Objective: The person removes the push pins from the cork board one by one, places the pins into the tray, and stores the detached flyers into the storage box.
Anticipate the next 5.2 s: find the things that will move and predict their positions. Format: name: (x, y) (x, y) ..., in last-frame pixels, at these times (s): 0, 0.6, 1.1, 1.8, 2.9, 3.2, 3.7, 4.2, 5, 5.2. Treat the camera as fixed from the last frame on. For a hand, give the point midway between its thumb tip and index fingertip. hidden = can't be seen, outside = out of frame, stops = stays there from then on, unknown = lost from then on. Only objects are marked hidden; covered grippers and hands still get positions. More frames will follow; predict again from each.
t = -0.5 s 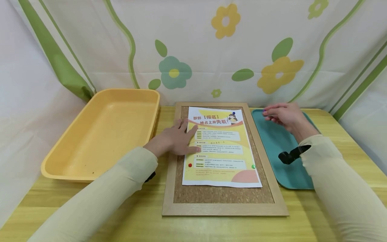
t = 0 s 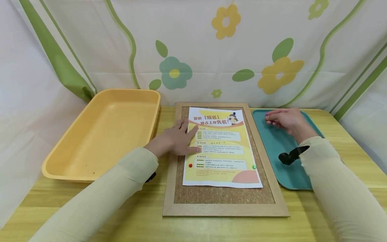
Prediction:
right hand: (265, 115) (265, 118) (265, 118) (265, 118) (267, 118) (266, 118) (264, 115) (255, 109) (238, 111) (237, 112)

